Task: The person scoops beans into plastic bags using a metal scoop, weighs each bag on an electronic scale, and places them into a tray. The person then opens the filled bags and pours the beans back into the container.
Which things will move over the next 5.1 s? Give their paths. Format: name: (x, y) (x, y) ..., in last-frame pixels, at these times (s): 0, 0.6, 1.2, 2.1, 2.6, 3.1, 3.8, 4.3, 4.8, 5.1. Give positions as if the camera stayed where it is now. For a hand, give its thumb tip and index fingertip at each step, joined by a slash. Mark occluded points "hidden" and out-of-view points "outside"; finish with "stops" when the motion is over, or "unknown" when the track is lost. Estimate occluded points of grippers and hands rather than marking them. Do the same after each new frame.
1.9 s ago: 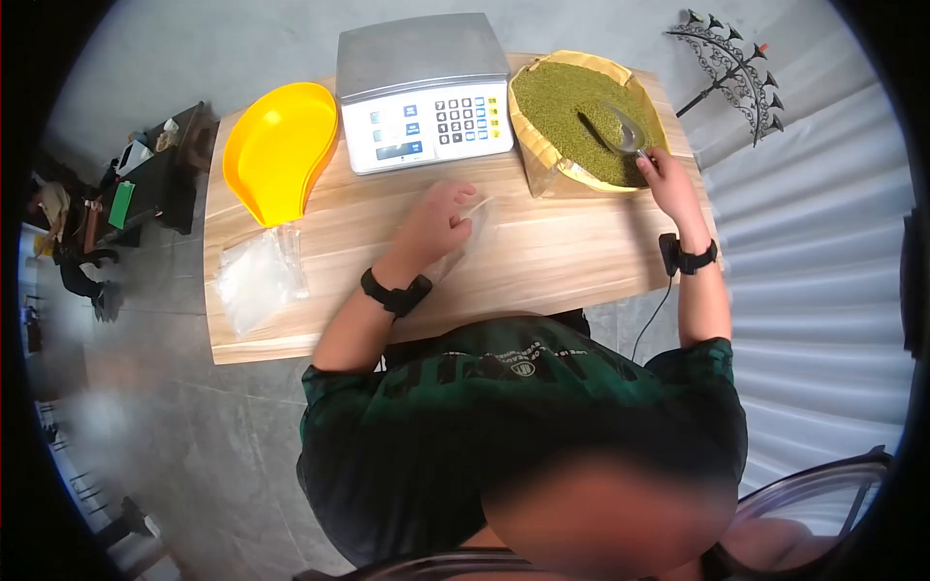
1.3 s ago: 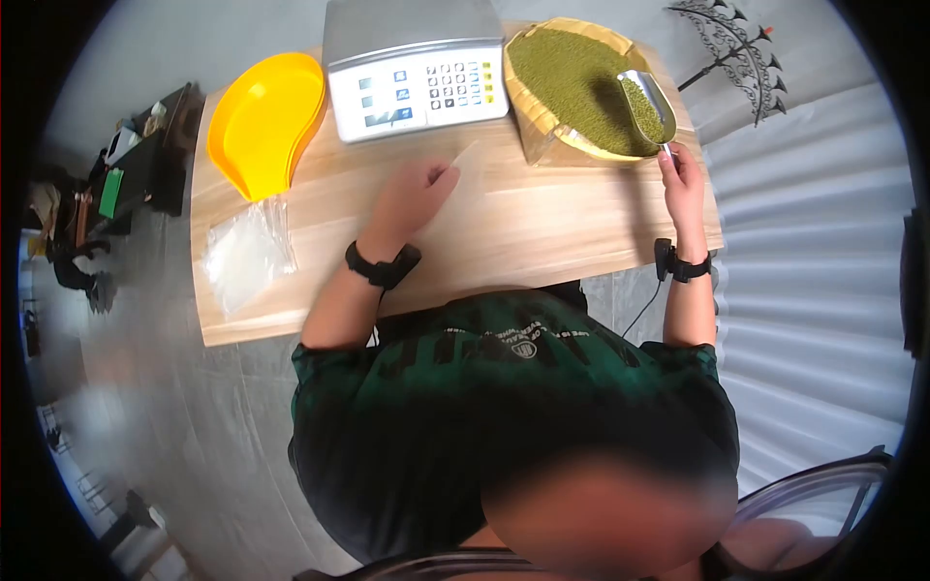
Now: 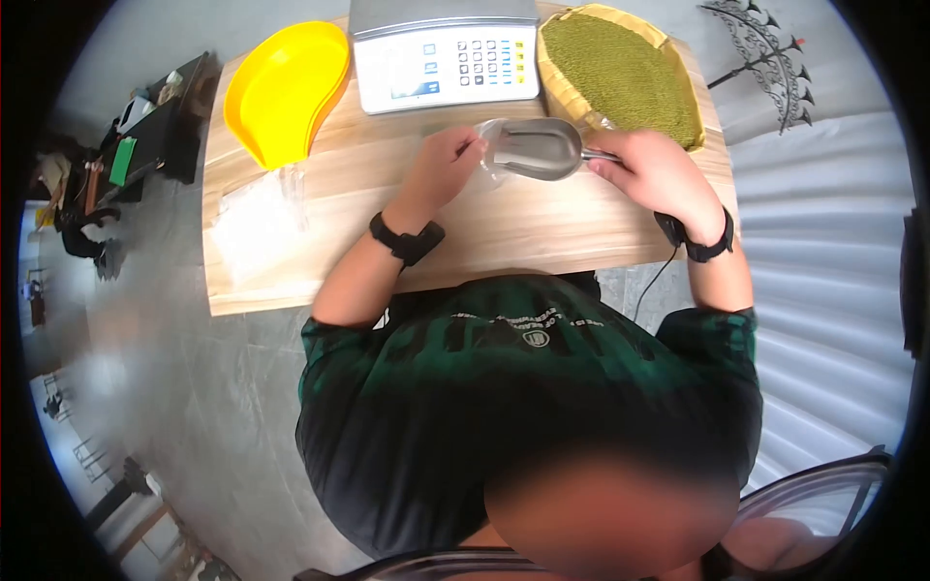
metal scoop: (541, 148) (637, 104) (670, 91) (538, 158) (519, 149) (679, 138) (638, 99) (672, 96) (547, 159) (520, 155)
right hand: (595, 163)/(596, 153) (656, 127)/(659, 123) (678, 132)/(679, 128) (588, 182)/(583, 162) (569, 159)/(572, 149) (706, 167)/(709, 165) (654, 126)/(656, 123) (681, 139)/(681, 133) (592, 192)/(590, 178) (572, 171)/(577, 162)

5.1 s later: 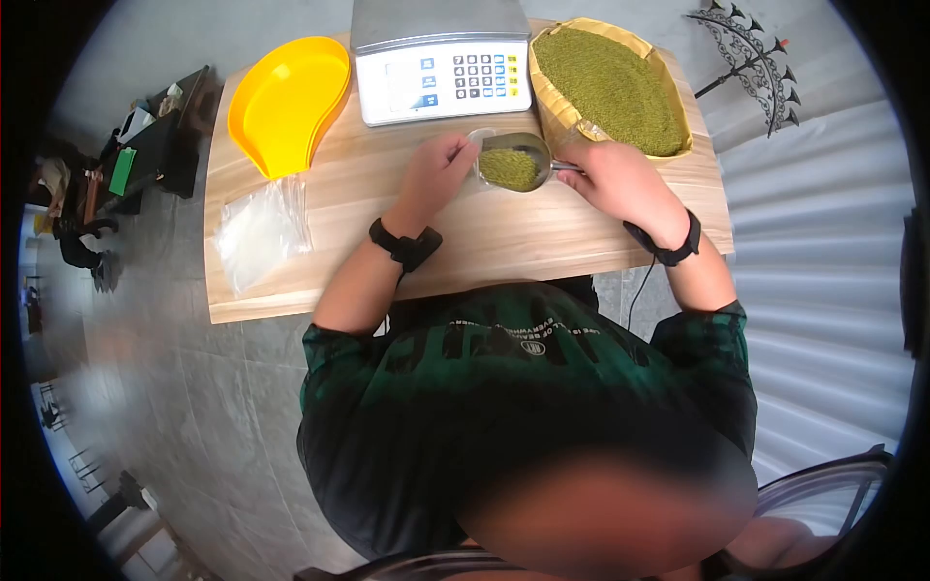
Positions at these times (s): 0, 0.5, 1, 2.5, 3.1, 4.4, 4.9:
metal scoop: (516, 161) (562, 140) (662, 112) (527, 167) (508, 158) (634, 111) (669, 110)
right hand: (566, 175)/(570, 166) (610, 165)/(608, 151) (677, 131)/(682, 128) (577, 189)/(573, 175) (563, 165)/(562, 155) (653, 142)/(656, 140) (676, 153)/(678, 147)

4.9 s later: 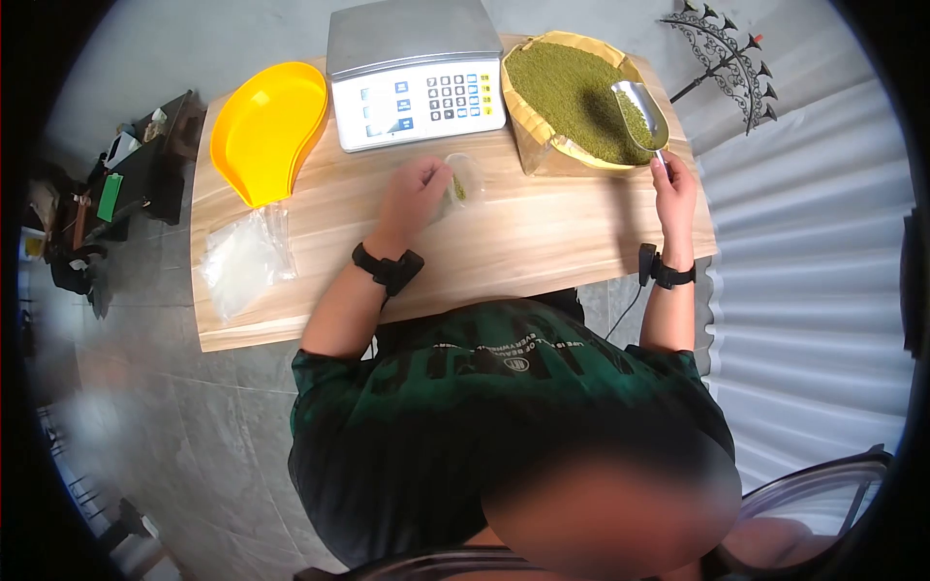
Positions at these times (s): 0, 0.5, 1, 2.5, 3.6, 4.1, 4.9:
metal scoop: (642, 118) (528, 176) (486, 180) (611, 132) stops
clear plastic zip bag: (459, 184) (460, 185) (453, 188) (454, 195) (432, 84) (413, 1) outside
left hand: (445, 168)/(445, 181) (446, 168)/(444, 181) (447, 167)/(446, 179) (439, 184)/(433, 195) (382, 53)/(383, 36) outside (441, 101)/(441, 135)
right hand: (652, 159)/(654, 154) (572, 206)/(568, 193) (536, 181)/(531, 168) (460, 177)/(460, 149) (471, 30)/(471, 31) outside (451, 98)/(427, 105)

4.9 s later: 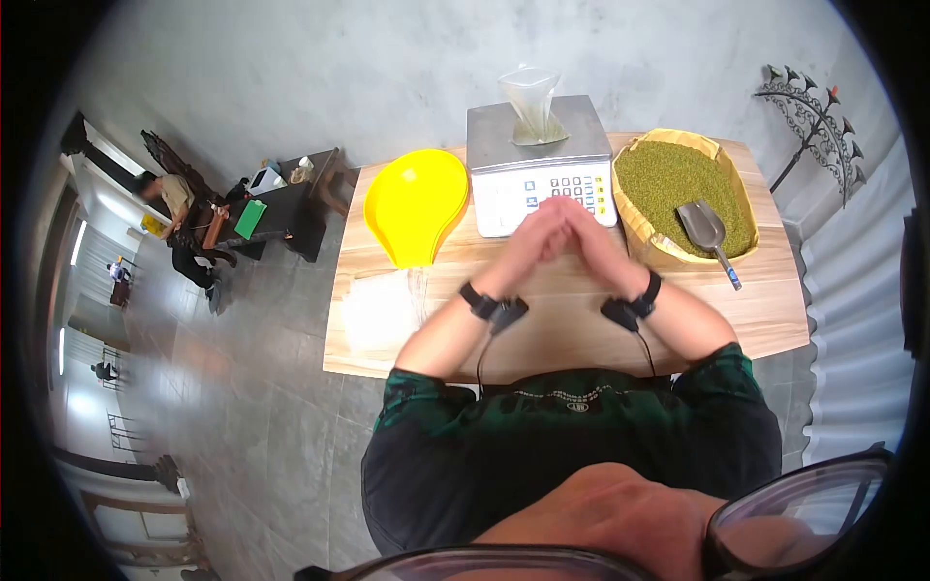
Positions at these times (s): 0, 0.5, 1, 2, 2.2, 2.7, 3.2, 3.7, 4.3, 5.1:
clear plastic zip bag: (533, 109) (533, 109) (533, 109) (533, 109) (533, 109) (533, 109) (533, 109) (533, 109) (533, 109) (498, 105)
left hand: (556, 205)/(556, 233) (570, 255)/(571, 272) (566, 256)/(570, 271) (565, 260)/(567, 272) (565, 263)/(567, 274) (567, 269)/(565, 280) (568, 265)/(566, 278) (567, 261)/(569, 270) (591, 270)/(574, 269) (466, 76)/(460, 71)
right hand: (563, 204)/(545, 208) (564, 253)/(548, 266) (561, 253)/(559, 274) (562, 253)/(546, 264) (562, 254)/(544, 262) (562, 258)/(543, 260) (562, 259)/(543, 259) (562, 259)/(543, 260) (573, 254)/(556, 256) (560, 254)/(546, 261)

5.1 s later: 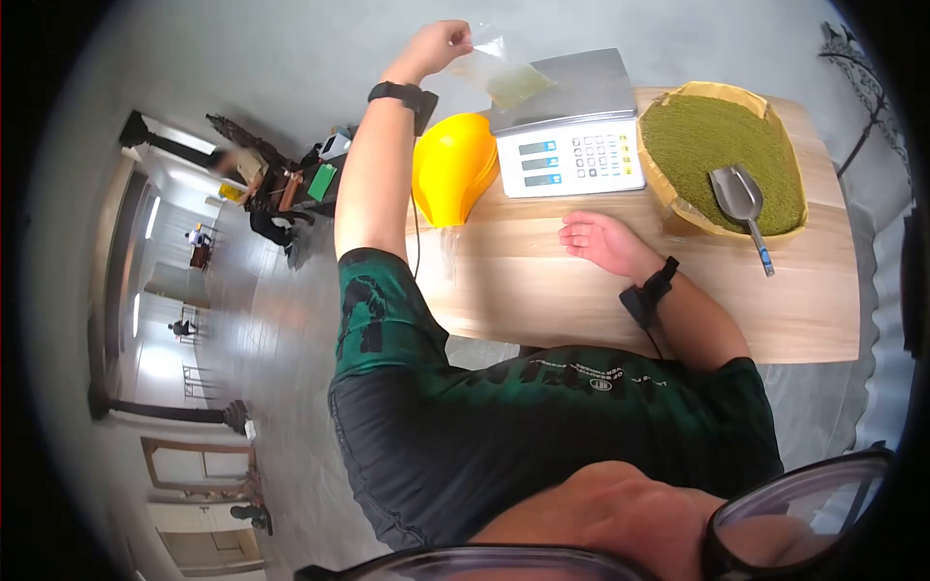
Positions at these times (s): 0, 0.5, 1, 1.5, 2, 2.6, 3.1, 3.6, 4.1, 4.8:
metal scoop: (738, 196) (738, 196) (738, 196) (738, 196) (738, 196) (738, 196) (738, 196) (738, 196) (758, 196) (740, 177)
clear plastic zip bag: (501, 70) (433, 126) (455, 123) (445, 123) stops
clear plastic zip bag: hidden hidden hidden (439, 255) (470, 251) (596, 271) (607, 283) (601, 287) (596, 272) (602, 267)
left hand: (470, 46)/(464, 41) (413, 110)/(412, 106) (436, 111)/(429, 105) (449, 237)/(427, 244) (472, 253)/(469, 255) (598, 309)/(613, 270) (601, 280)/(608, 278) (589, 273)/(591, 276) (586, 272)/(593, 274) (583, 265)/(587, 264)
right hand: (580, 217)/(565, 224) (581, 217)/(566, 224) (580, 217)/(567, 225) (579, 218)/(567, 224) (561, 241)/(550, 242) (595, 254)/(601, 268) (628, 283)/(626, 293) (719, 237)/(733, 246) (779, 220)/(789, 222) (749, 194)/(758, 197)

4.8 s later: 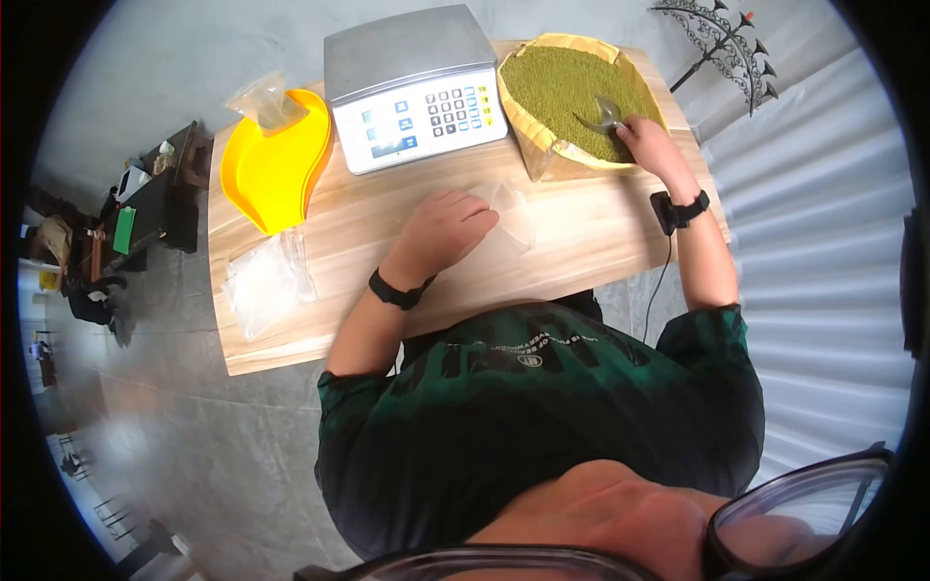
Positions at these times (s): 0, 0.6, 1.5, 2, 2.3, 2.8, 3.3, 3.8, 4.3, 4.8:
metal scoop: (604, 115) (640, 120) (533, 211) (559, 197) (641, 145) (580, 125) (640, 111) (575, 192) (533, 209) (625, 147)
clear plastic zip bag: (504, 222) (504, 223) (495, 232) (494, 233) (494, 235) (490, 233) (493, 234) (496, 232) (484, 240) (486, 238)
right hand: (619, 128)/(625, 130) (654, 158)/(654, 156) (584, 212)/(584, 200) (613, 208)/(611, 201) (678, 160)/(680, 154) (604, 140)/(607, 138) (656, 155)/(653, 149) (620, 216)/(614, 205) (582, 209)/(582, 201) (671, 167)/(666, 158)

